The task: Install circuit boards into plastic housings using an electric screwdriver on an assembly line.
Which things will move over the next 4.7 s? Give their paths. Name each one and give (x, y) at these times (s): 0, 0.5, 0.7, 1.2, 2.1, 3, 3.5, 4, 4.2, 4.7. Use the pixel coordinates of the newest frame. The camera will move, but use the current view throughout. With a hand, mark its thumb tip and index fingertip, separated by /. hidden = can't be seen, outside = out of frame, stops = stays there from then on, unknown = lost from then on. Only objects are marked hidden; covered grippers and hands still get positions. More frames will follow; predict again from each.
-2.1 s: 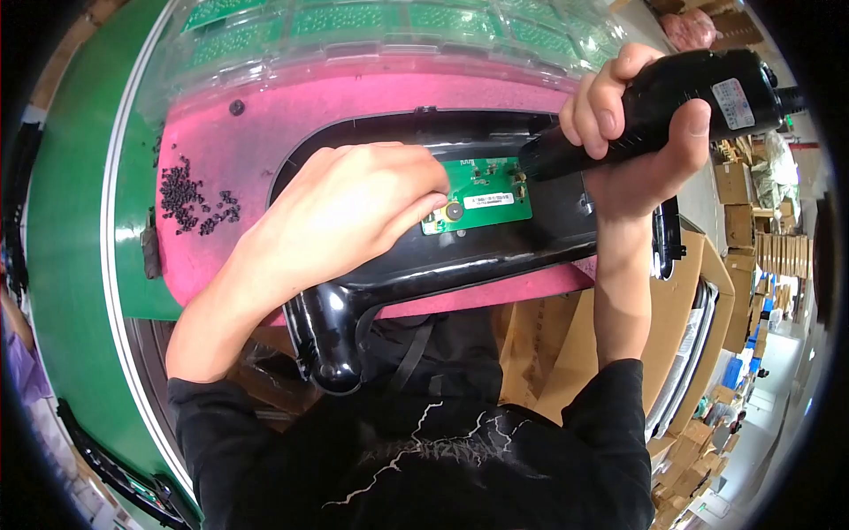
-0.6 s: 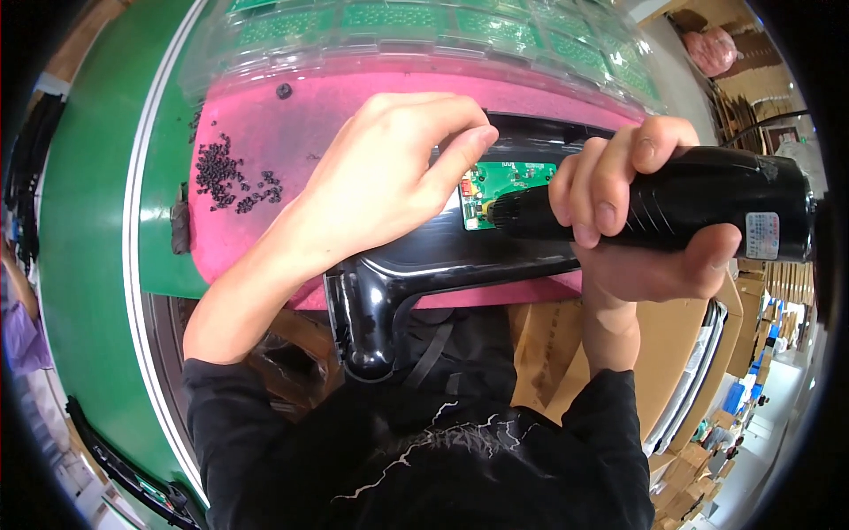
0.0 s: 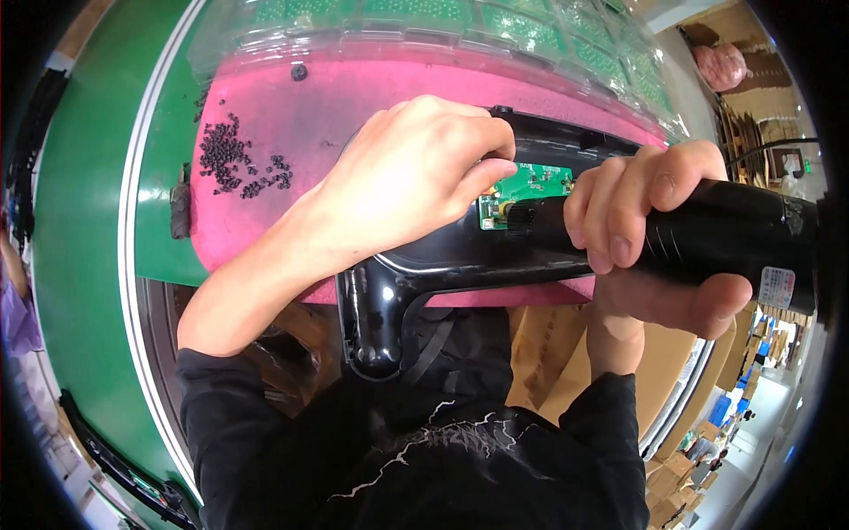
black electric screwdriver: (670, 232) (663, 208) (677, 245) (687, 273) (707, 199) (641, 128) stops
black plastic housing with green circuit board: (511, 223) (510, 223) (515, 221) (540, 221) (543, 214) (571, 230) hidden hidden hidden hidden
white foam wrapping sheet: hidden hidden hidden hidden hidden hidden (630, 387) (632, 390) (647, 394) (614, 365)
left hand: (496, 167)/(493, 149) (492, 176)/(489, 158) (492, 195)/(491, 179) (514, 218)/(522, 206) (460, 113)/(471, 80) (444, 158)/(429, 148) (61, 346)/(46, 300) (49, 235)/(49, 228) (46, 235)/(36, 237) (63, 183)/(64, 170)
right hand: (738, 379)/(673, 189) (736, 356)/(613, 142) (745, 386)/(694, 194) (773, 404)/(779, 260) (760, 238)/(671, 147) (740, 270)/(758, 261) (580, 336)/(603, 336) (624, 340)/(639, 338) (670, 346)/(688, 348) (646, 385)/(672, 391)

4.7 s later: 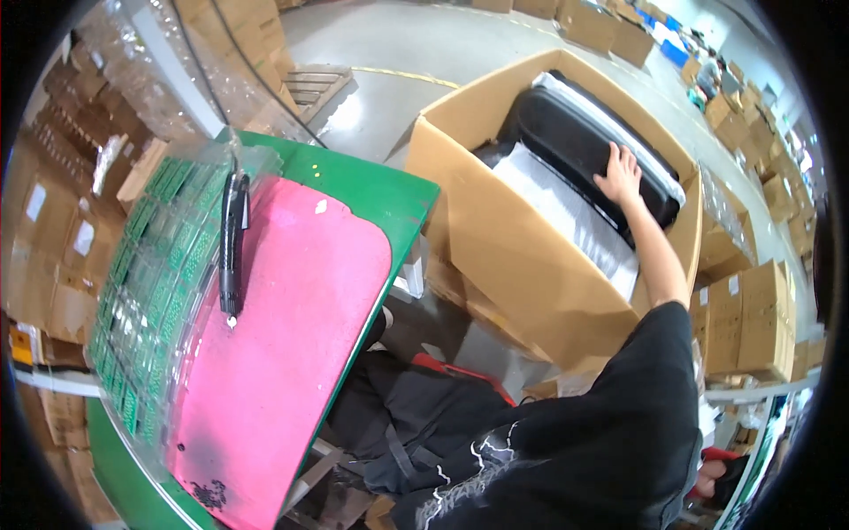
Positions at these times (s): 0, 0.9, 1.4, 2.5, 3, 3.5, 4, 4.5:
black plastic housing: (584, 148) (683, 92) (349, 326) (321, 346) (331, 348) stops
green circuit board: hidden hidden hidden (193, 188) (196, 367) (221, 393) (211, 393) (258, 388)
left hand: outside (562, 367)/(563, 312) (277, 475)/(256, 428) (207, 402)/(198, 399) (200, 410)/(145, 385) (219, 429)/(167, 398) (205, 436)/(155, 405) (240, 436)/(209, 405)
right hand: (599, 177)/(615, 143) (766, 82)/(727, 68) (386, 317)/(327, 331) (207, 178)/(186, 171) (171, 358)/(166, 359) (199, 382)/(183, 386) (189, 366)/(184, 358) (272, 383)/(239, 347)

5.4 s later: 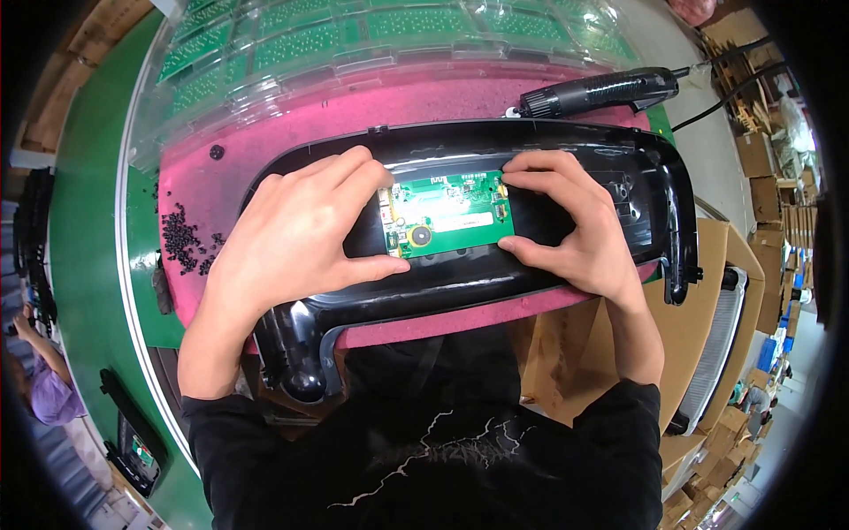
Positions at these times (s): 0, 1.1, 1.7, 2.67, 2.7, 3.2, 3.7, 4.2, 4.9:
black electric screwdriver: (597, 93) (597, 93) (564, 48) (545, 317) (542, 321) (484, 296) (518, 374) (636, 211) (611, 158)
left hand: (387, 259)/(374, 189) (262, 185)/(249, 179) (217, 246)/(216, 231) (335, 233)/(329, 194) (340, 237)/(334, 195) (333, 217)/(343, 192) (365, 257)/(376, 239) (356, 234)/(356, 219) (361, 243)/(366, 226)
right hand: (514, 240)/(514, 180) (608, 149)/(622, 98) (541, 24)/(541, 9) unknown

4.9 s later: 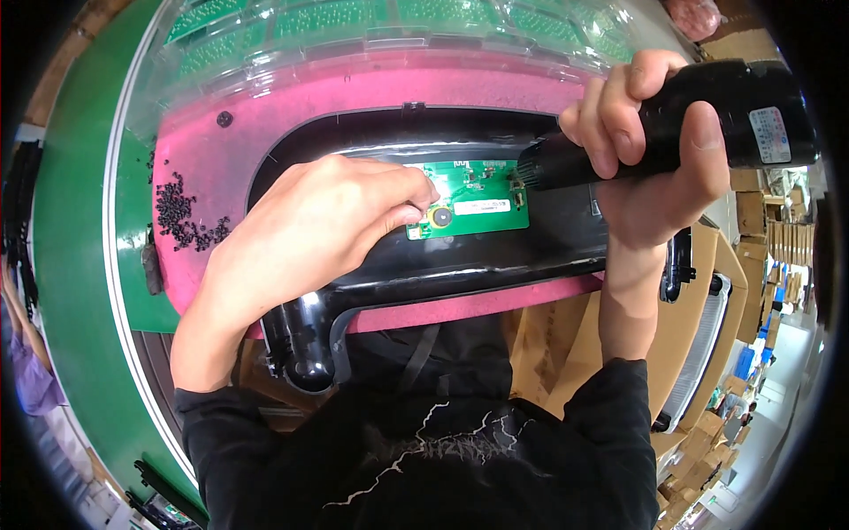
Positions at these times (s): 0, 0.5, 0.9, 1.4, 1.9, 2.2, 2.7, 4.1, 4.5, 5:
black electric screwdriver: (670, 130) (667, 240) (651, 239) (606, 145) (583, 70) (640, 178) (639, 248) (652, 295) (669, 306) (699, 227)
left hand: (409, 214)/(414, 195) (422, 216)/(428, 194) (416, 189)/(427, 174) (381, 138)/(380, 132) (395, 160)/(387, 146) (406, 195)/(394, 176) (413, 195)/(419, 179) (424, 220)/(430, 210) (433, 259)/(451, 227) (408, 283)/(459, 216)
right hand: (715, 113)/(637, 82) (813, 333)/(794, 218) unknown

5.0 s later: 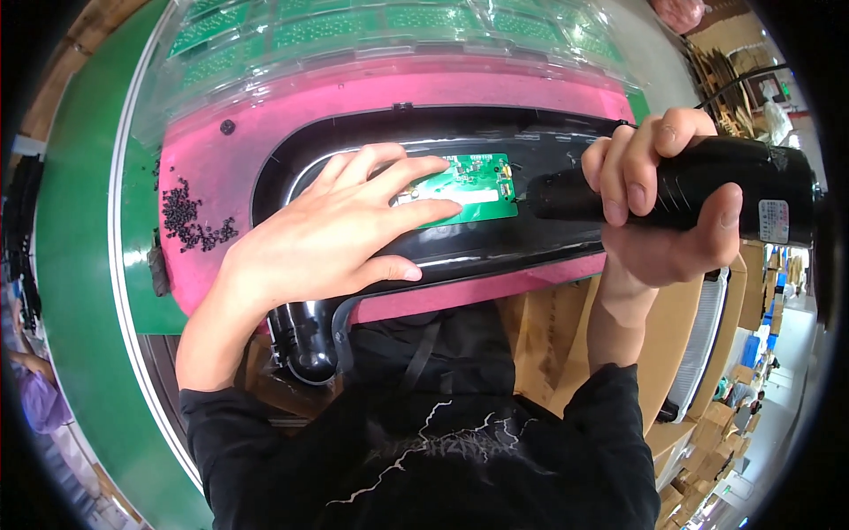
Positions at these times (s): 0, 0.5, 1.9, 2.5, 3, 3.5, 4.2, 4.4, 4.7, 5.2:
black electric screwdriver: (677, 188) (661, 199) (668, 164) (550, 56) stops
black plastic housing: (458, 201) (458, 201) (458, 201) (481, 190) (463, 152) (23, 196) (62, 265) (65, 272) (71, 283) (71, 283)
black plastic housing: hidden hidden hidden hidden (648, 309) (637, 316) (677, 275) (700, 273) (748, 316) (495, 177)
green circuit board: (460, 189) (460, 189) (460, 189) (430, 190) (350, 189) (49, 225) (67, 275) (68, 280) (74, 293) (74, 293)
left hand: (409, 273)/(455, 206) (408, 264)/(460, 220) (406, 183)/(410, 145) (342, 147)/(341, 114) (238, 156)/(233, 149) (79, 310)/(73, 295) (65, 303)/(66, 290) (80, 263)/(59, 279) (151, 142)/(160, 125) (377, 139)/(375, 96)
right hand: (749, 200)/(653, 132) (739, 227)/(650, 140) (730, 213)/(621, 129) (715, 173)/(719, 146) (639, 318)/(666, 322) (652, 323)/(664, 325) (662, 315)/(660, 321) (697, 327)/(703, 331) (774, 344)/(775, 337) (574, 273)/(568, 259)

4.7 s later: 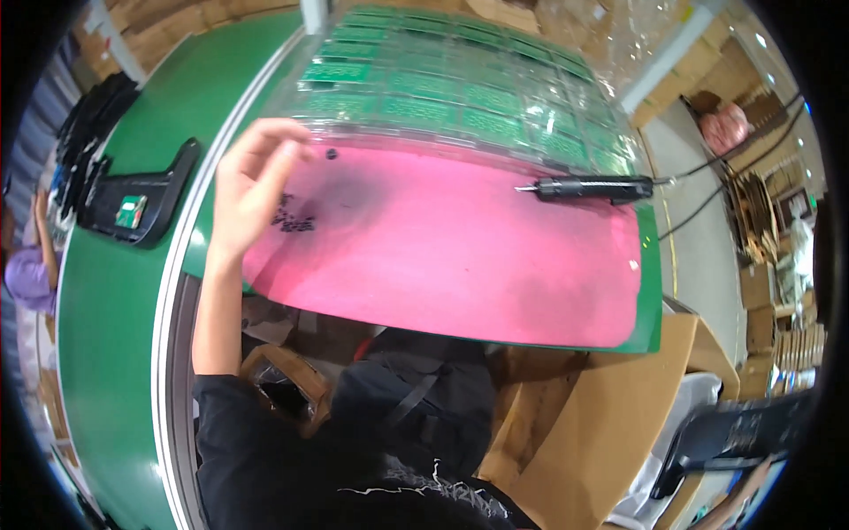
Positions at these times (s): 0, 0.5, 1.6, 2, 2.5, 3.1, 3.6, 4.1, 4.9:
black plastic housing: (743, 435) (531, 291) (488, 275) (491, 282) stops
green circuit board: (337, 73) (337, 73) (434, 100) (522, 176) (494, 242) (497, 234) (494, 230) stops
left hand: (295, 147)/(306, 138) (462, 227)/(465, 195) (413, 178)/(431, 161) (457, 208)/(485, 143) (435, 261)/(465, 204) (440, 256)/(457, 206) (435, 255)/(456, 202) stops
right hand: (766, 450)/(767, 445) (586, 372)/(583, 361) (455, 83)/(448, 84) (542, 178)/(538, 154) (540, 307)/(552, 254) (535, 281)/(545, 240) stops

